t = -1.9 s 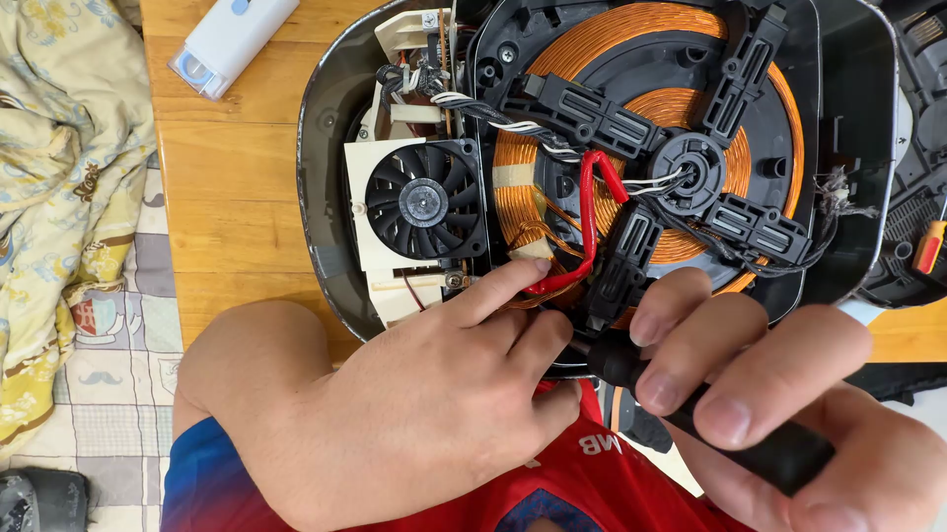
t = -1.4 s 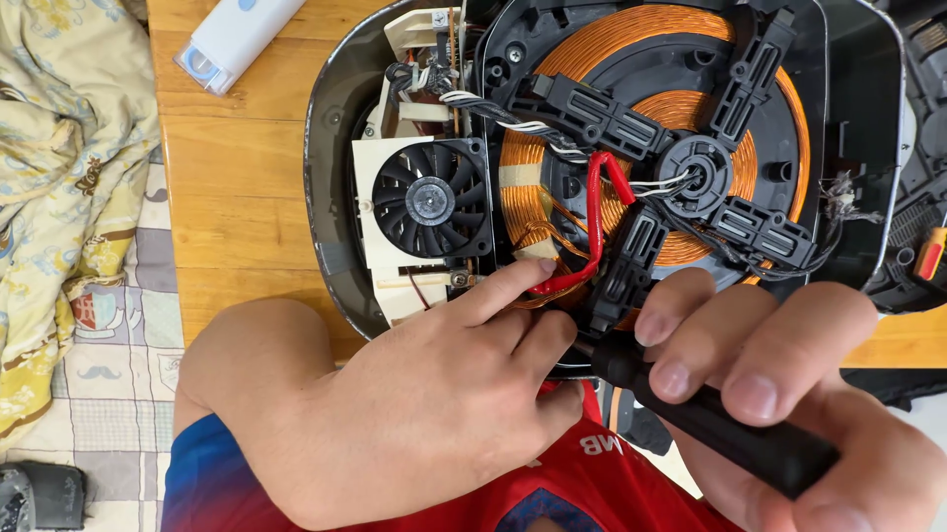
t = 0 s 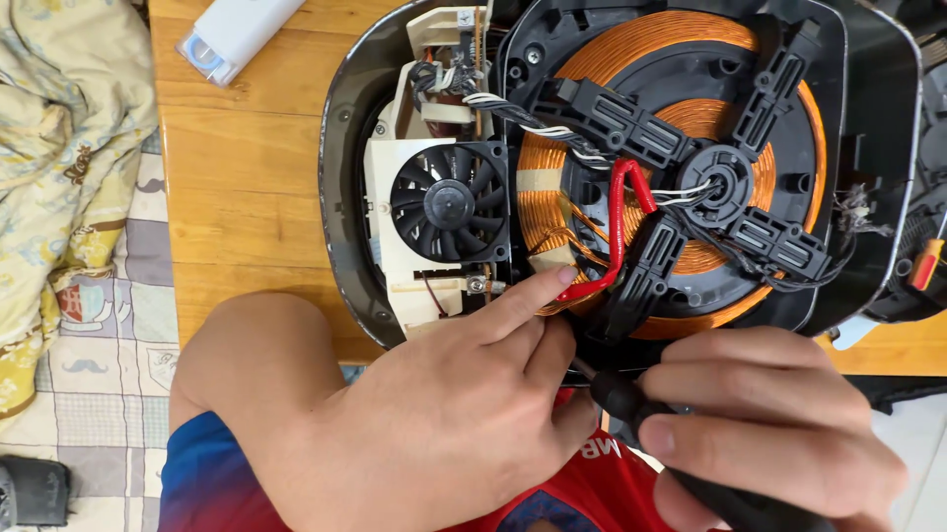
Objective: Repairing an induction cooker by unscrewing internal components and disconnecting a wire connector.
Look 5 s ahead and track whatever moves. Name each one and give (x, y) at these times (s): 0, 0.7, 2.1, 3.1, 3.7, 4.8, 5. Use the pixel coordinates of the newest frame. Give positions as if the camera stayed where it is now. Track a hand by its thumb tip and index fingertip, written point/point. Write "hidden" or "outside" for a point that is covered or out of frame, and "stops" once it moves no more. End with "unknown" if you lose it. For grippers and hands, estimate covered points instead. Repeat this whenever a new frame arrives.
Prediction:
black-handled screwdriver: (688, 458) (682, 452) (676, 450) (685, 451) (678, 449) (676, 414) (684, 400)
left hand: (545, 409)/(536, 386) (542, 402)/(528, 389) (544, 410)/(526, 396) (540, 404)/(526, 390) (548, 402)/(520, 385) (547, 400)/(545, 359) (552, 398)/(541, 364)
right hand: (640, 482)/(664, 439) (630, 485)/(651, 435) (626, 486)/(664, 436) (641, 477)/(680, 431) (638, 496)/(664, 422) (645, 476)/(725, 498) (690, 482)/(757, 491)

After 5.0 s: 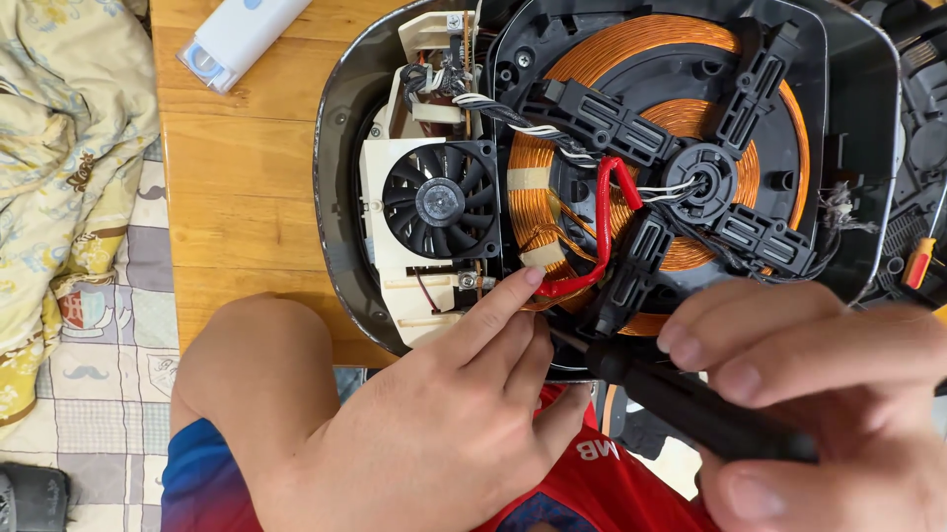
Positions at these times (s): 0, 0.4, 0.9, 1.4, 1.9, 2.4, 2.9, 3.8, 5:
black-handled screwdriver: (678, 399) (682, 384) (680, 395) (691, 390) (693, 390) (695, 389) (691, 384) (684, 402) (668, 411)
left hand: (548, 398)/(536, 364) (553, 390)/(534, 364) (547, 396)/(533, 380) (545, 390)/(541, 371) (539, 391)/(535, 376) (548, 389)/(546, 365) (539, 391)/(529, 374) (544, 392)/(523, 387) (538, 399)/(535, 380)
right hand: (684, 481)/(749, 489) (716, 452)/(771, 452) (595, 468)/(706, 417) (618, 370)/(674, 359) (611, 403)/(766, 444) (615, 391)/(713, 402) (663, 419)/(671, 348) (688, 480)/(783, 475) (689, 480)/(771, 487)

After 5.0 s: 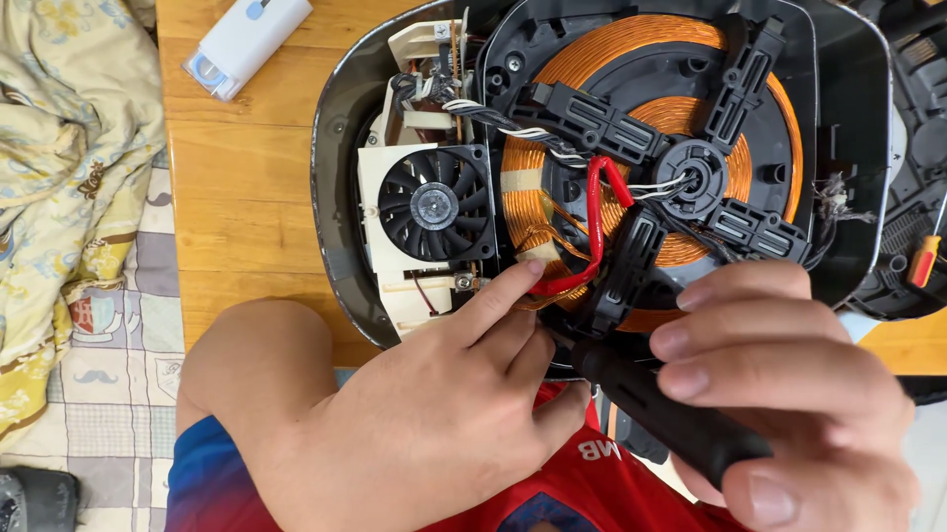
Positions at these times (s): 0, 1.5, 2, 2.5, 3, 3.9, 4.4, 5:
right hand: (679, 472)/(754, 475) (673, 453)/(771, 453) (645, 433)/(751, 457) (648, 444)/(764, 459) (648, 434)/(772, 466) (673, 438)/(747, 435) (655, 423)/(748, 446) (655, 467)/(745, 473)

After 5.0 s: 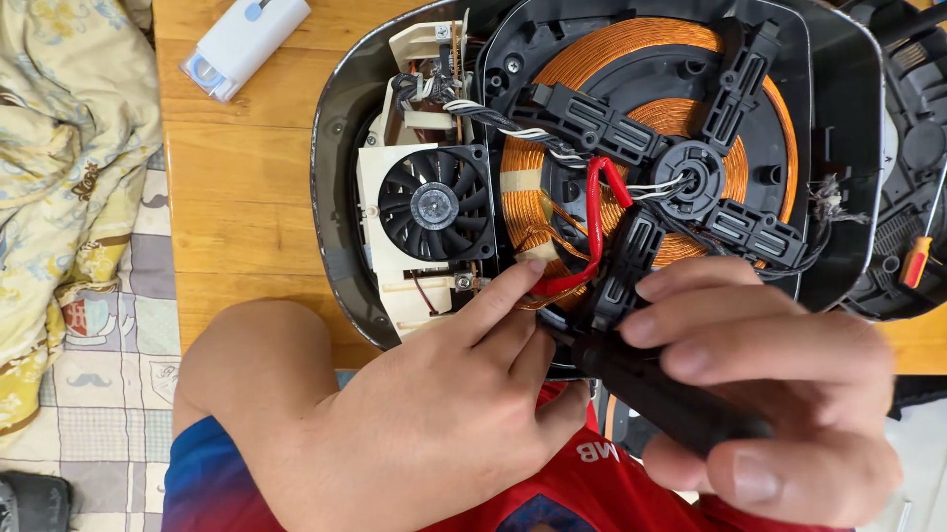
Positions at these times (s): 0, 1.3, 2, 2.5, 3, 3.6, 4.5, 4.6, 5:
right hand: (649, 464)/(736, 467) (654, 438)/(751, 472) (639, 458)/(733, 483) (635, 443)/(742, 472) (650, 431)/(706, 486) (580, 432)/(671, 481) (615, 484)/(672, 483) (574, 427)/(664, 472) (609, 425)/(687, 478)

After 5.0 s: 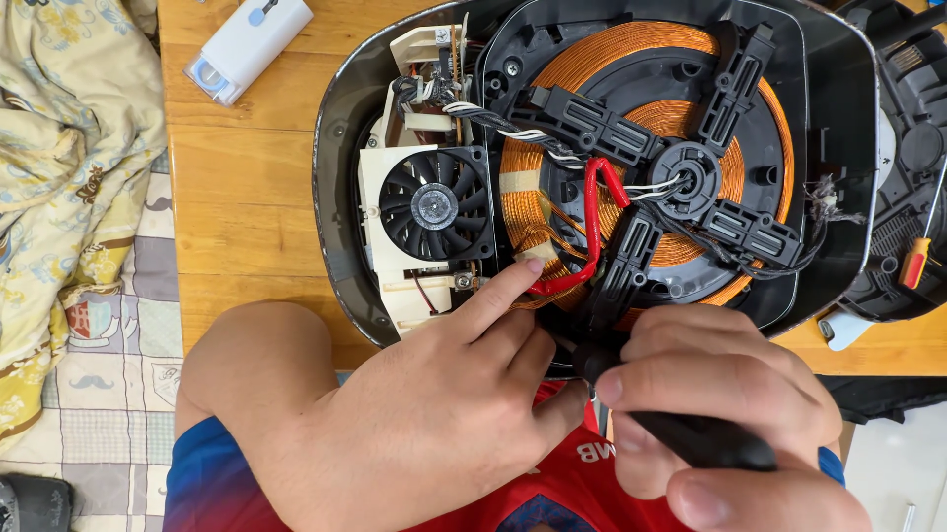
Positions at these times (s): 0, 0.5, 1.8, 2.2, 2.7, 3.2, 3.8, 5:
black-handled screwdriver: (657, 405) (657, 410) (668, 414) (667, 408) (669, 404) (675, 392) (680, 391) (689, 414)
left hand: (530, 392)/(530, 376) (529, 394)/(522, 384) (528, 393)/(531, 376) (528, 395)/(516, 385) (526, 392)/(526, 378) (529, 394)/(527, 379) (533, 391)/(532, 367) (553, 382)/(527, 365)
right hand: (609, 421)/(687, 473) (588, 435)/(682, 480) (600, 416)/(640, 407) (587, 406)/(648, 432) (599, 424)/(683, 465) (590, 408)/(685, 433) (624, 430)/(687, 452) (613, 406)/(647, 412)

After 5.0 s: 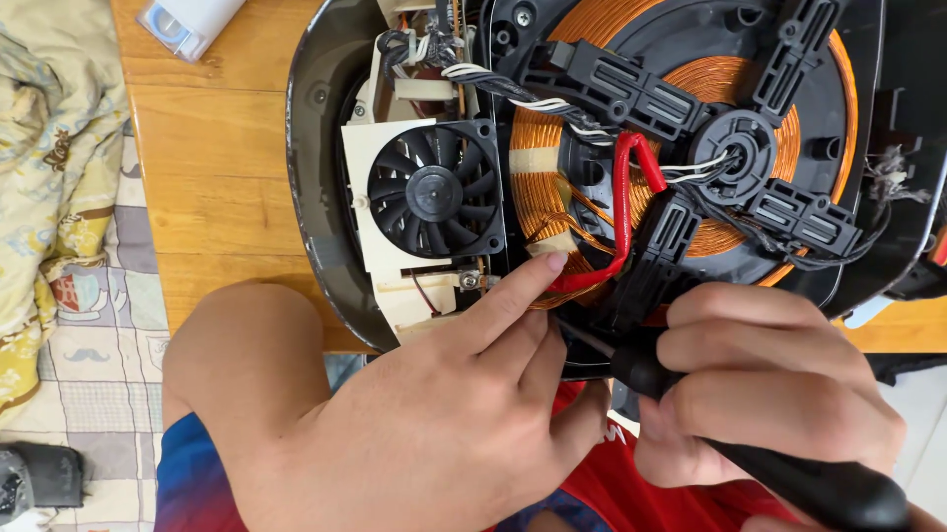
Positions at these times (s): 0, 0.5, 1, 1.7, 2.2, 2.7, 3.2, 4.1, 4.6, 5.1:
black-handled screwdriver: (716, 429) (713, 428) (710, 429) (715, 428) (714, 428) (716, 429) (714, 424) (716, 427) (702, 420) (730, 400)
left hand: (564, 392)/(534, 371) (554, 392)/(530, 392) (554, 397)/(537, 381) (557, 406)/(539, 395) (562, 406)/(558, 380) (558, 403)/(566, 374) (571, 407)/(562, 388) (554, 409)/(553, 389) (553, 395)/(573, 361) (540, 378)/(530, 332)
right hand: (629, 414)/(669, 424) (624, 399)/(668, 423) (611, 402)/(663, 420) (606, 393)/(667, 400) (618, 404)/(669, 406) (681, 517)/(800, 486) (623, 457)/(692, 459) (627, 406)/(698, 422) (628, 410)/(695, 389) (679, 439)/(758, 408)

